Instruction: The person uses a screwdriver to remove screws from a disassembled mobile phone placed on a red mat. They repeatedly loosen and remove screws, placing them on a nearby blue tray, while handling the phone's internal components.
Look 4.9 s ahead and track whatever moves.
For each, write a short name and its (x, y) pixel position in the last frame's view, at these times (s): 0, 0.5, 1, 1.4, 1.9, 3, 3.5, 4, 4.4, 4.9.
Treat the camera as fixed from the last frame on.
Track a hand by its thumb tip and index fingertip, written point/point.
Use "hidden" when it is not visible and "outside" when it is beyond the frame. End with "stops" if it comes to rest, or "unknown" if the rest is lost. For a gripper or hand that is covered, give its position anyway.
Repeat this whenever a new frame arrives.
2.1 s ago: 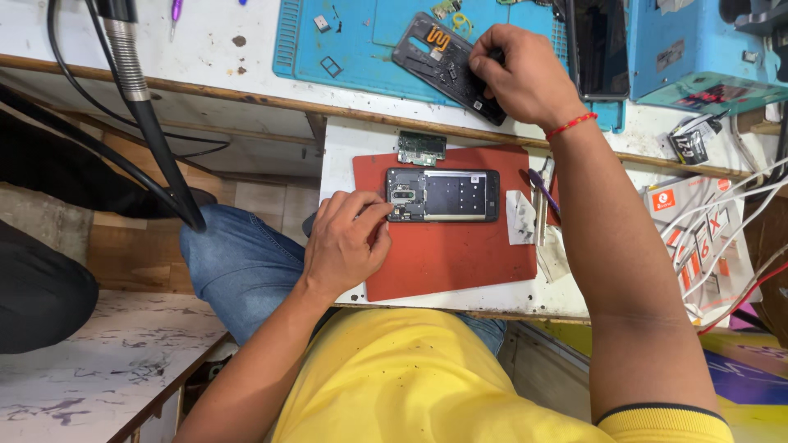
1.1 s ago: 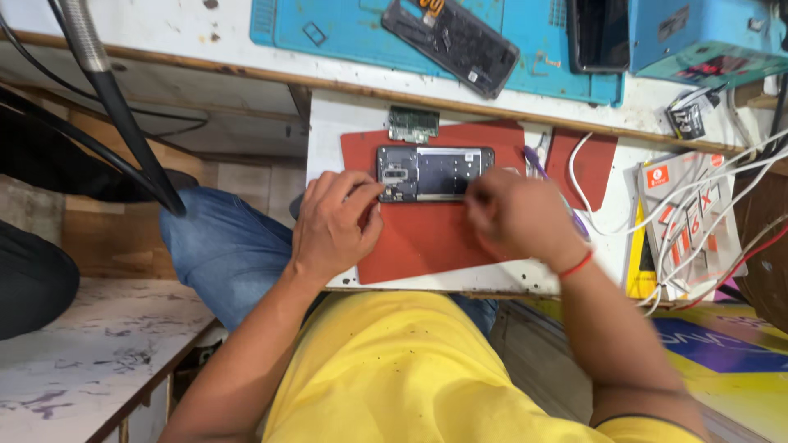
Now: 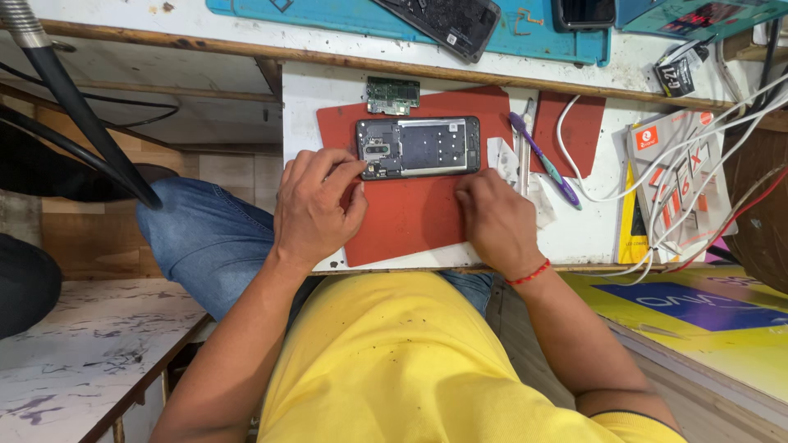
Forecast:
yellow and black screwdriver: hidden hidden hidden hidden (522, 200) (537, 181) stops
left hand: (360, 187)/(362, 167) (359, 187)/(363, 165) (360, 184)/(363, 165) (360, 186)/(362, 166) (357, 185)/(362, 165) (356, 185)/(361, 165) (356, 187)/(361, 166) (356, 186)/(361, 166) (356, 187)/(361, 166) (375, 201)/(384, 184)
right hand: (463, 192)/(464, 188) (479, 170)/(482, 169) (480, 175)/(479, 166) (482, 176)/(483, 164) (503, 201)/(538, 194) (507, 179)/(563, 185) stops

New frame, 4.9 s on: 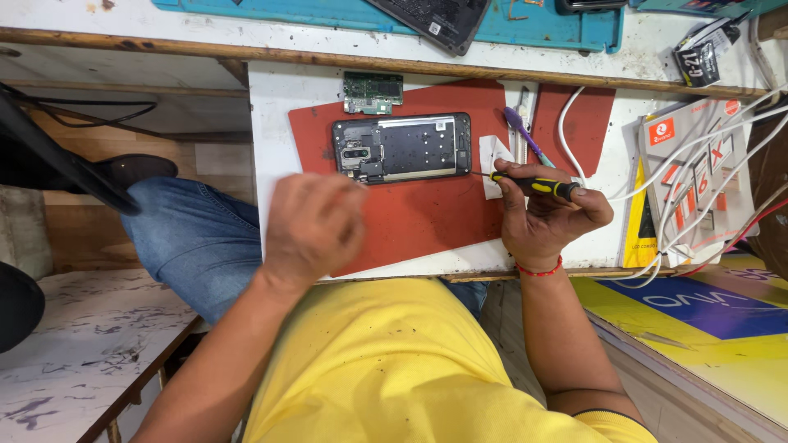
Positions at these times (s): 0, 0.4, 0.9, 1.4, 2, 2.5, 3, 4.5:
yellow and black screwdriver: (532, 185) (539, 187) (539, 189) (536, 187) (519, 192) (522, 166) (519, 177) (520, 177)
left hand: (356, 209)/(363, 192) (434, 196)/(456, 170) (447, 201)/(456, 180) (443, 209)/(451, 179) (443, 203)/(454, 174) (366, 205)/(365, 186) (349, 197)/(342, 171) (354, 198)/(349, 169)
right hand: (504, 180)/(563, 187) (510, 183)/(570, 192) (509, 183)/(572, 193) (504, 181)/(566, 193) (494, 186)/(543, 199) (512, 170)/(533, 161) (499, 177)/(515, 156) (502, 173)/(518, 153)

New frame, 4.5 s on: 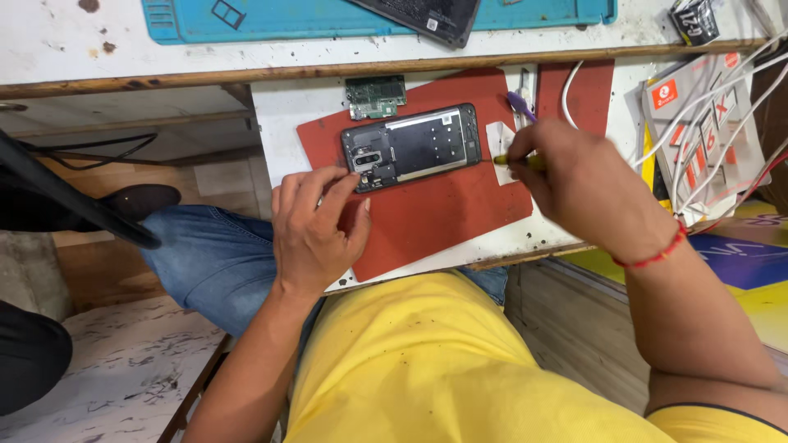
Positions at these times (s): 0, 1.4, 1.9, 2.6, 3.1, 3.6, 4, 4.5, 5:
right hand: (509, 160)/(522, 138) outside outside outside outside outside (398, 21)/(401, 16) (385, 161)/(392, 151) (402, 163)/(388, 155)

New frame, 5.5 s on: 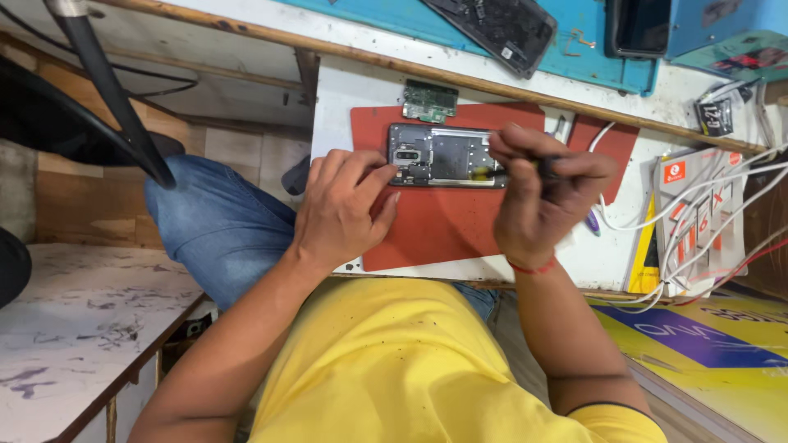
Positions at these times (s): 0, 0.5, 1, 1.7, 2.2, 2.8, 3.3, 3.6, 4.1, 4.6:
yellow and black screwdriver: (512, 171) (481, 160) (477, 160) (462, 161) (469, 150) (474, 149) (478, 151) hidden hidden hidden
right hand: (519, 167)/(553, 167) (480, 156)/(514, 160) (475, 158)/(508, 163) (451, 174)/(464, 152) (458, 168)/(457, 138) (462, 156)/(473, 127) (464, 158)/(483, 122) (543, 23)/(539, 22) (476, 24)/(476, 17) (480, 11)/(486, 12)

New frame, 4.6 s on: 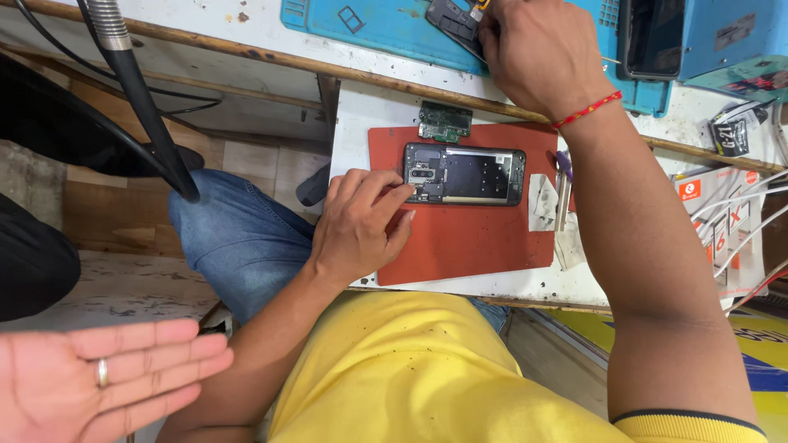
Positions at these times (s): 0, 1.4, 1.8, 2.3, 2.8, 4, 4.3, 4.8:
yellow and black screwdriver: hidden hidden hidden hidden hidden hidden (511, 190) (474, 181)
right hand: (491, 32)/(497, 33) (513, 16)/(506, 16) (510, 20)/(511, 25) (512, 15)/(508, 21) (481, 123)/(479, 118) (451, 190)/(447, 176) (528, 179)/(559, 171) (474, 175)/(515, 182)

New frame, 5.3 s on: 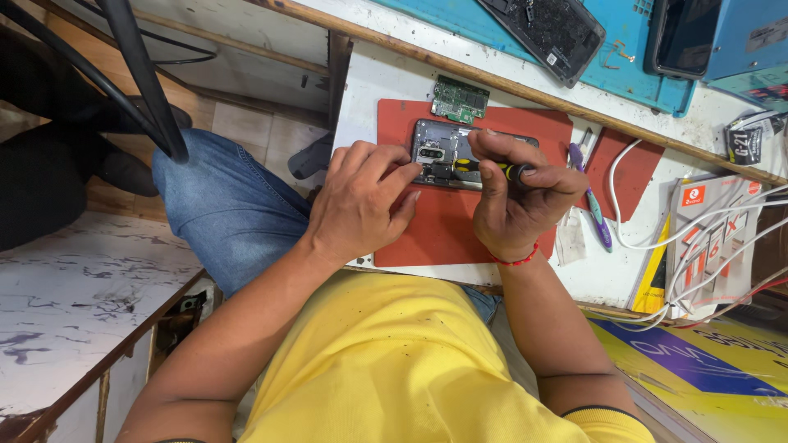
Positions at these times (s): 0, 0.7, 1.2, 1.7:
yellow and black screwdriver: (490, 169) (477, 167) stops
right hand: (485, 163)/(530, 174) (472, 190)/(473, 170) (470, 156)/(485, 142) (473, 174)/(486, 138)

